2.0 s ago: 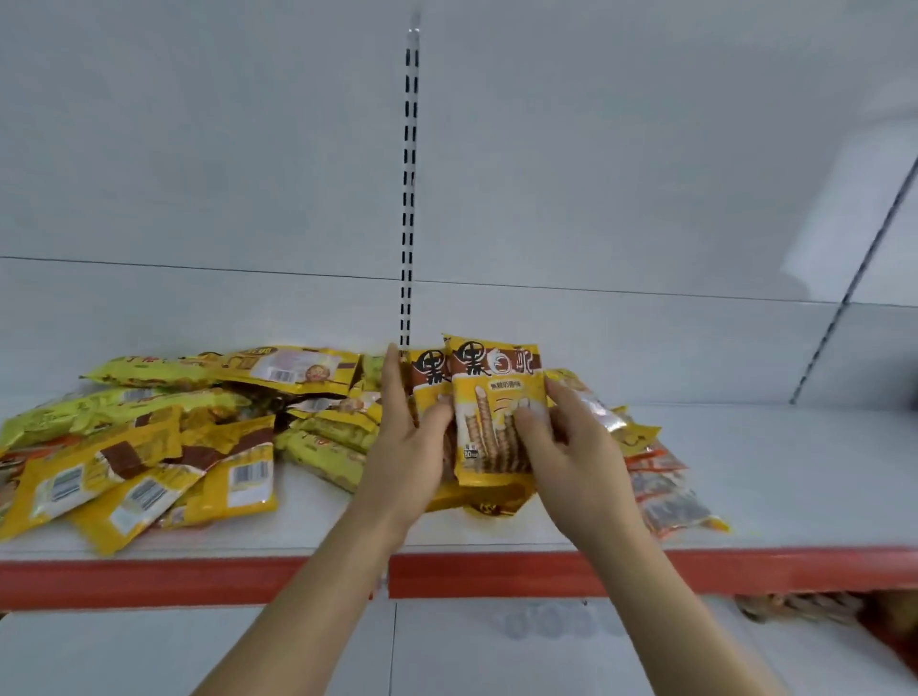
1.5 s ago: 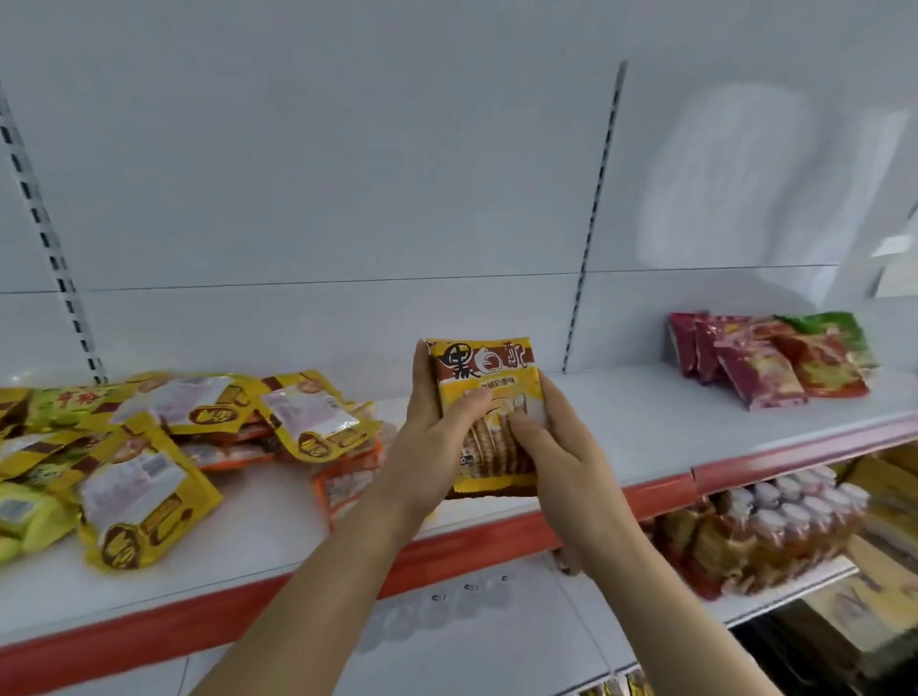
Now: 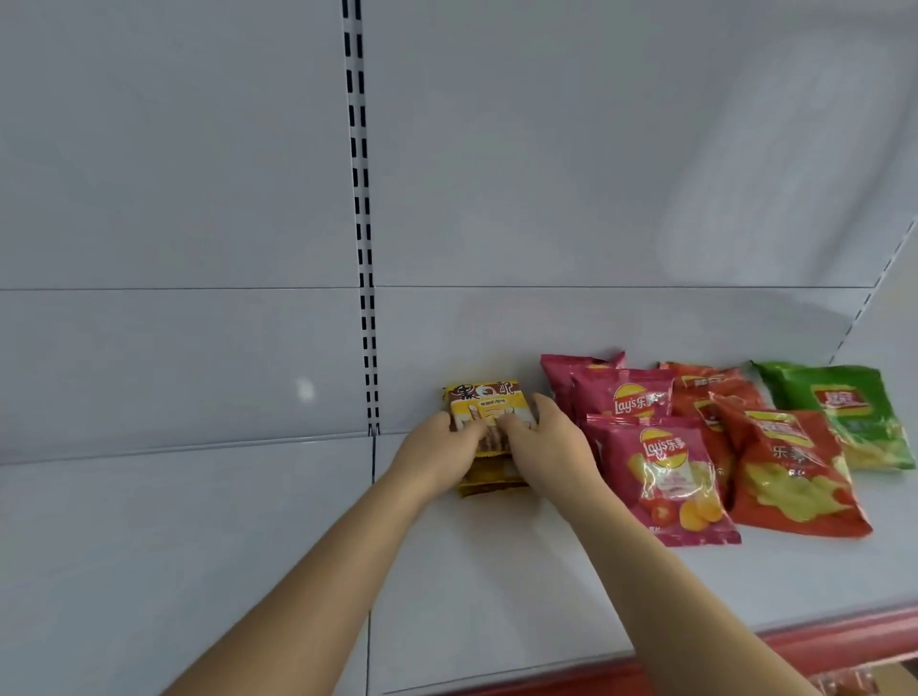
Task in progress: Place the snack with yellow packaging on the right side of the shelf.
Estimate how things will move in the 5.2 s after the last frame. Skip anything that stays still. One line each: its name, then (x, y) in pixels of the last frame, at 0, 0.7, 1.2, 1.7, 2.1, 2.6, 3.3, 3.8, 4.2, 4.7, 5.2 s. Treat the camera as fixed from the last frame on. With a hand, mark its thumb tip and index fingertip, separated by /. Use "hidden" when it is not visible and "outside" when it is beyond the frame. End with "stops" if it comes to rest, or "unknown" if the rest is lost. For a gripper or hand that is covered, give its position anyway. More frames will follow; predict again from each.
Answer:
left hand: (478, 416)/(484, 437) (441, 406)/(406, 384) (127, 481)/(79, 415) outside outside outside outside outside outside unknown
right hand: (512, 415)/(517, 403) (493, 409)/(508, 379) (181, 482)/(250, 387) outside outside outside outside outside outside unknown

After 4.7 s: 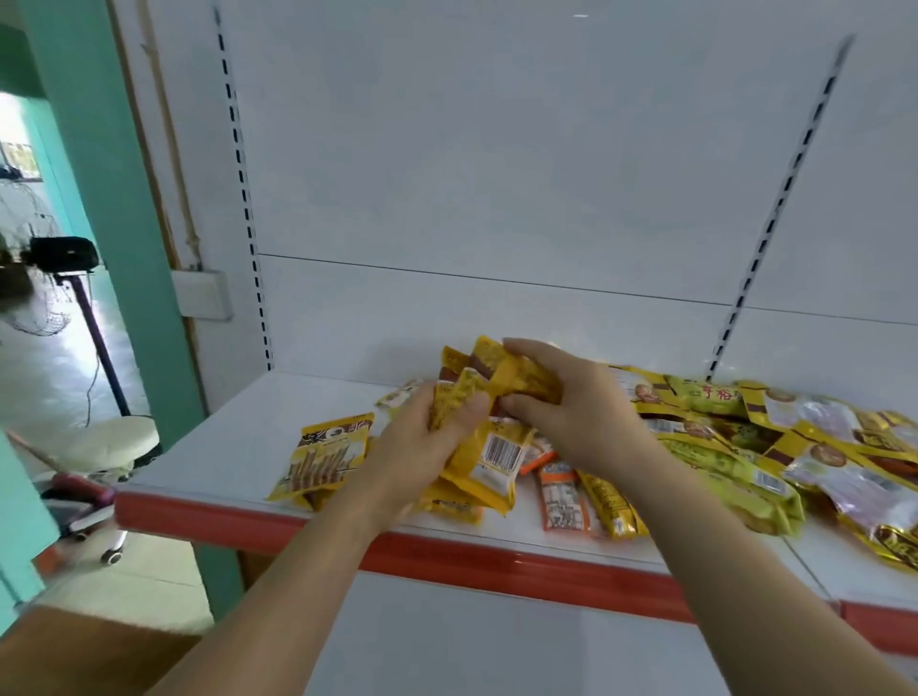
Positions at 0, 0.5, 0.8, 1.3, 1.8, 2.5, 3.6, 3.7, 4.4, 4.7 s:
stack of yellow wafer roll packs: (483, 428) (292, 425) (274, 439) (301, 417) (309, 420) (419, 418) (747, 449) (793, 458) outside outside
left hand: (477, 387)/(479, 392) (283, 402)/(283, 392) (267, 419)/(262, 399) (286, 395)/(261, 372) (301, 392)/(269, 371) (409, 360)/(394, 359) (718, 406)/(634, 361) (780, 399)/(683, 365) outside outside
right hand: (503, 399)/(502, 339) (349, 432)/(375, 407) (350, 433)/(366, 389) (389, 363)/(403, 332) (390, 452)/(411, 451) (455, 399)/(479, 382) (784, 435)/(764, 442) (820, 443)/(790, 448) outside outside

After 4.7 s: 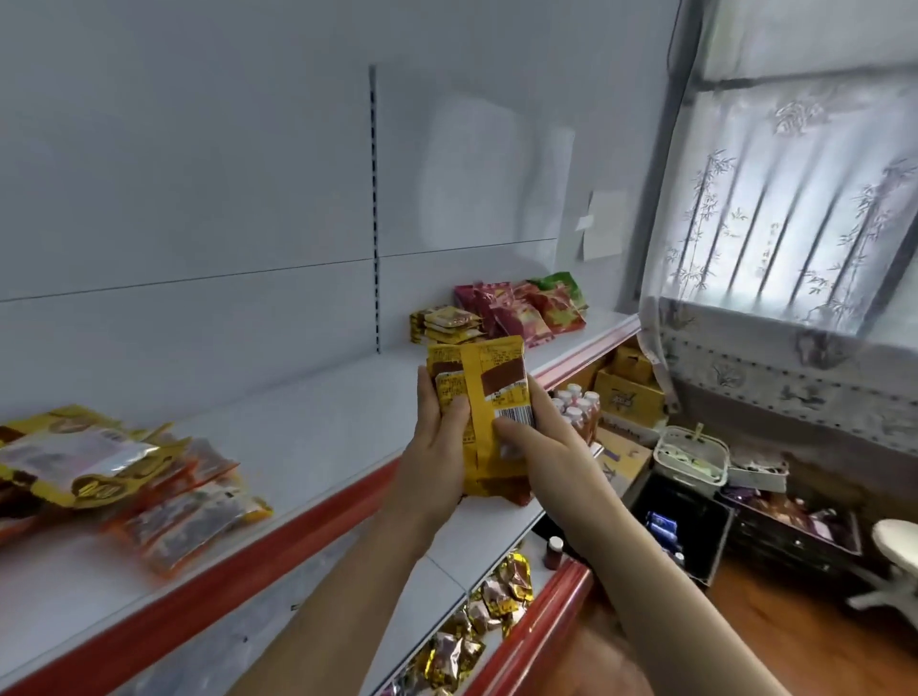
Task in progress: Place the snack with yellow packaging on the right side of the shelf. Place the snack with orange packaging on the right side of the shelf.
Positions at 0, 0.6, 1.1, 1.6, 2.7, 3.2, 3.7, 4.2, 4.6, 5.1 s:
stack of yellow wafer roll packs: (482, 413) (495, 346) (488, 355) (485, 352) (485, 352) (485, 352) (485, 352) (485, 352) hidden hidden
bunch of small orange snack packets: (191, 519) (191, 519) (191, 519) (191, 519) (191, 519) (191, 519) (191, 519) (191, 519) (156, 442) (63, 503)
left hand: (458, 387)/(426, 352) (489, 322)/(472, 331) (480, 328)/(481, 352) (476, 325)/(450, 342) (98, 527)/(26, 531) outside (71, 489)/(63, 488) (149, 496)/(111, 496) (163, 420)/(181, 436) (47, 487)/(62, 493)
right hand: (498, 410)/(503, 361) (512, 331)/(501, 315) (505, 331)/(510, 335) (505, 313)/(494, 302) (189, 460)/(172, 424) (62, 452)/(62, 417) (164, 442)/(161, 407) (194, 498)/(218, 438) (180, 414)/(176, 432) (168, 429)/(186, 455)

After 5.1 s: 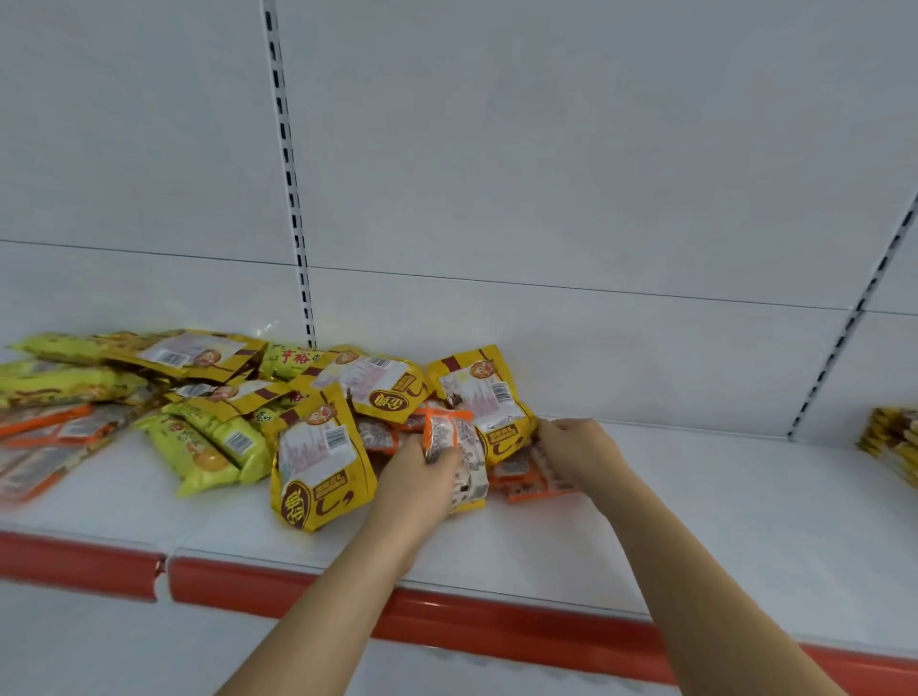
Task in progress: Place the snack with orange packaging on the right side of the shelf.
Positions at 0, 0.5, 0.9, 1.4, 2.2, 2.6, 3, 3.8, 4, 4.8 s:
bunch of small orange snack packets: (455, 456) (480, 441) (479, 435) (469, 429) (358, 417) (350, 422) (356, 419) (366, 396) (360, 400) (500, 401)
left hand: (452, 440)/(457, 448) (486, 421)/(468, 420) (484, 414)/(476, 400) (473, 402)/(444, 389) (360, 391)/(329, 376) (350, 393)/(319, 382) (354, 389)/(320, 376) (380, 352)/(351, 360) (349, 372)/(322, 375) (478, 359)/(454, 364)
right hand: (537, 430)/(541, 460) (615, 349)/(608, 355) (560, 416)/(559, 419) (603, 360)/(614, 359) (423, 420)/(442, 414) (433, 419)/(432, 416) (447, 365)/(459, 378) (408, 442)/(377, 390) (447, 434)/(450, 380) (523, 435)/(502, 401)

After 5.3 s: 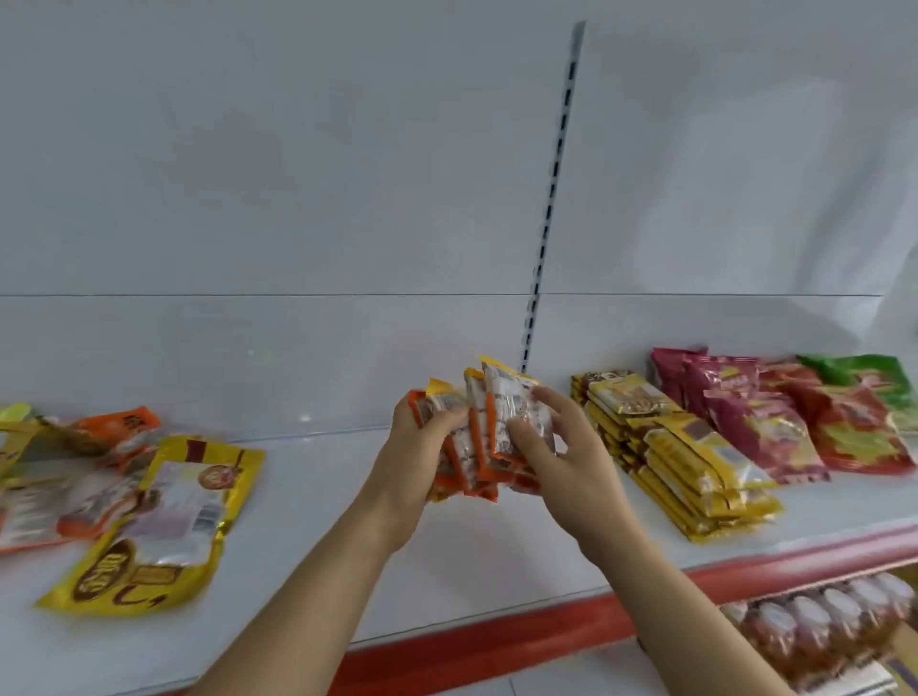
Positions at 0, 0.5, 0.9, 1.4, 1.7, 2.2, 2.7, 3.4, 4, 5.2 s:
bunch of small orange snack packets: (480, 431) (492, 421) (494, 426) (510, 419) stops
bunch of small orange snack packets: (50, 509) (50, 509) (50, 509) (50, 509) (50, 509) (50, 509) (51, 490) outside outside outside
left hand: (467, 408)/(454, 405) (495, 372)/(462, 399) (492, 387)/(464, 418) (436, 405)/(399, 398) (274, 455)/(244, 427) (31, 563)/(46, 525) (46, 523)/(64, 496) outside outside/(10, 428) outside
right hand: (514, 418)/(527, 386) (538, 403)/(535, 401) (532, 399)/(527, 413) (473, 403)/(480, 396) (303, 458)/(323, 428) (87, 520)/(94, 489) (127, 484)/(154, 478) (135, 465)/(128, 418) (72, 402)/(81, 412) (11, 452)/outside

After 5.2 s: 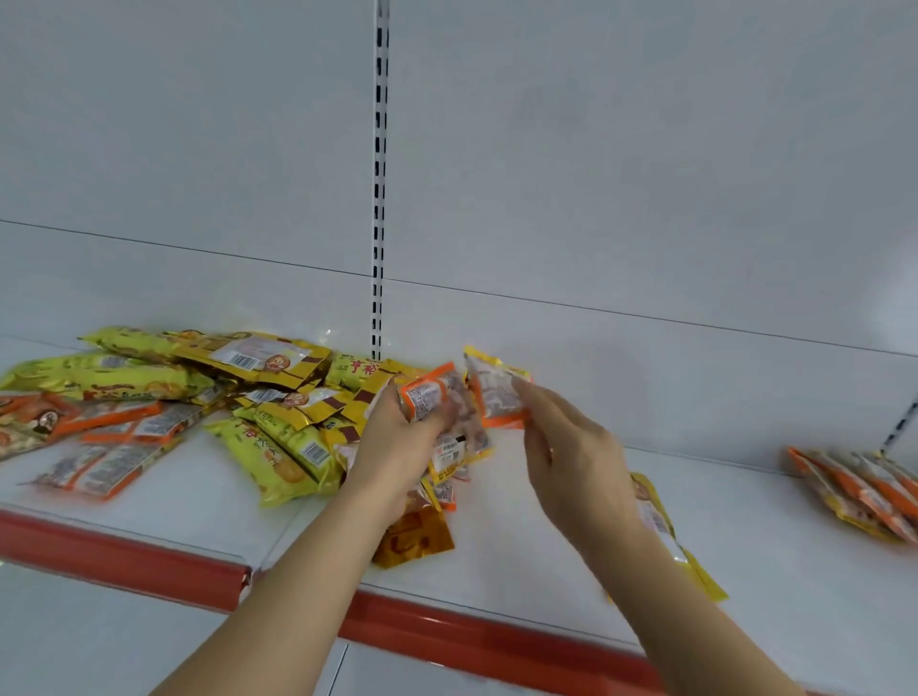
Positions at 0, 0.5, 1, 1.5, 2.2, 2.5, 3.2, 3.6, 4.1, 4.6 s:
bunch of small orange snack packets: (445, 419) (418, 403) (415, 403) (411, 413) (349, 425) (363, 431) (595, 471) outside outside outside
left hand: (456, 394)/(444, 383) (436, 388)/(406, 368) (435, 386)/(407, 369) (433, 358)/(394, 363) (367, 391)/(348, 377) (388, 403)/(366, 379) (616, 420)/(547, 395) (868, 457)/(826, 479) outside/(841, 480) (889, 507)/(806, 475)
right hand: (533, 421)/(516, 389) (534, 410)/(520, 361) (541, 376)/(544, 378) (436, 383)/(434, 404) (426, 463)/(447, 472) (516, 430)/(521, 422) (646, 464)/(646, 467) outside outside outside

